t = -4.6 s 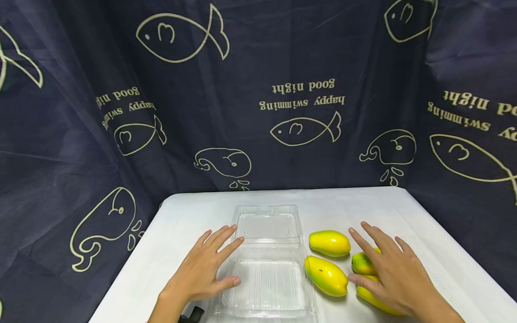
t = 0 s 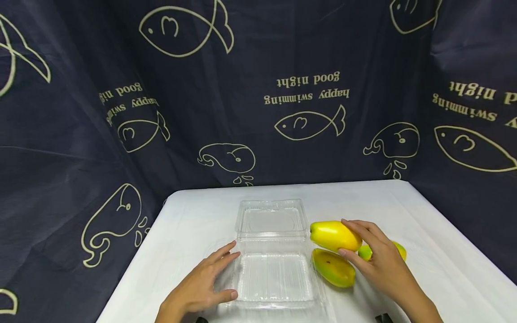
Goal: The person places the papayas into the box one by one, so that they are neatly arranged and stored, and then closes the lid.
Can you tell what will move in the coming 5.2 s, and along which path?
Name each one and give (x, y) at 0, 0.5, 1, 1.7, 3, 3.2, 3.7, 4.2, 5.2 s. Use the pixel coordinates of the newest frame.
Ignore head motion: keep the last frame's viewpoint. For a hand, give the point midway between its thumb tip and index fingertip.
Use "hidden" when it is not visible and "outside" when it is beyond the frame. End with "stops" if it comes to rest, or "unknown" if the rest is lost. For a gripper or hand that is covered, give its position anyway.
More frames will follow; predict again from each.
yellow papaya: (336, 236) (309, 231) (284, 237) (270, 248) (263, 257) stops
right hand: (342, 237) (314, 230) (288, 235) (275, 245) (267, 254) (266, 254) (264, 254) (266, 252) (315, 237)

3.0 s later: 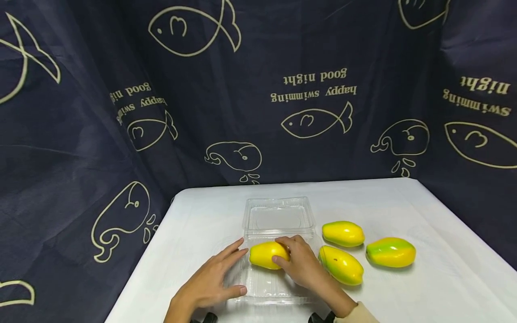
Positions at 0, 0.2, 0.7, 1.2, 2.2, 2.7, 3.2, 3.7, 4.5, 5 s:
yellow-green papaya with dark spot: (341, 266) (341, 266) (341, 266) (341, 266) (341, 266) (341, 266) (341, 264) (343, 262) (347, 261) (349, 255)
right hand: (274, 252) (273, 251) (271, 251) (273, 250) (322, 234) (350, 257) (347, 268) (351, 267) (356, 266) (360, 259)

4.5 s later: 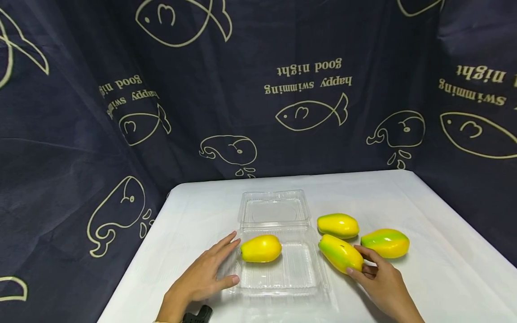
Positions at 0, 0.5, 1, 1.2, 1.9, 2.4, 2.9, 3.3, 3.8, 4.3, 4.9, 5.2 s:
yellow-green papaya with dark spot: (341, 254) (342, 248) (333, 236) (325, 235) (298, 239) (280, 241) (266, 256) (265, 263) (262, 271) stops
right hand: (351, 258) (354, 252) (346, 240) (338, 240) (312, 243) (295, 244) (282, 257) (278, 264) (273, 269) (269, 272) (270, 270) (271, 265)

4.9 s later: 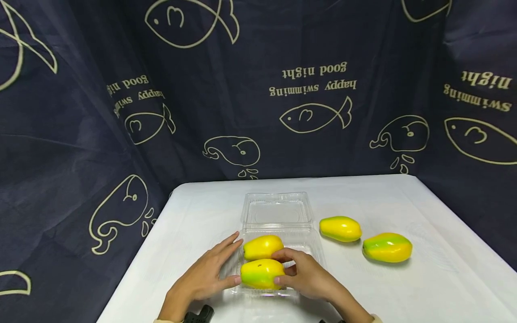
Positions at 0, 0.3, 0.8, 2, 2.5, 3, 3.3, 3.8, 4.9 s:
right hand: (272, 271) (273, 267) (284, 254) (364, 220) (404, 222) (401, 233) (395, 237) (391, 240) (390, 240)

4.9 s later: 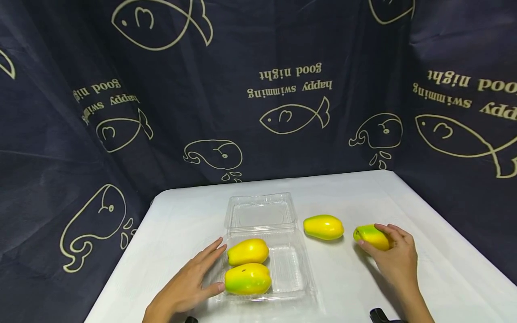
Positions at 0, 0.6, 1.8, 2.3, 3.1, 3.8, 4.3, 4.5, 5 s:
yellow papaya with green patch: (374, 238) (370, 231) (328, 223) (303, 229) (280, 241) (277, 243) stops
right hand: (370, 235) (368, 229) (324, 223) (297, 228) (273, 238) stops

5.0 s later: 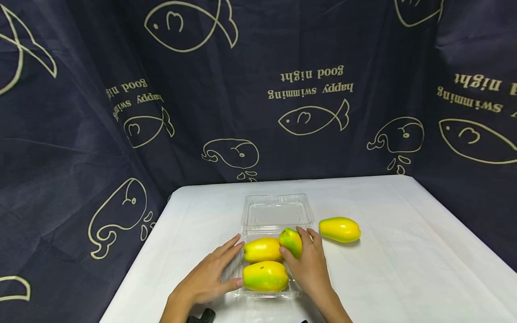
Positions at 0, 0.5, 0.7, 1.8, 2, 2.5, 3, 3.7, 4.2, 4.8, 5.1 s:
right hand: (290, 239) (291, 236) (295, 233) (344, 222) (346, 223) (343, 223) (336, 222) stops

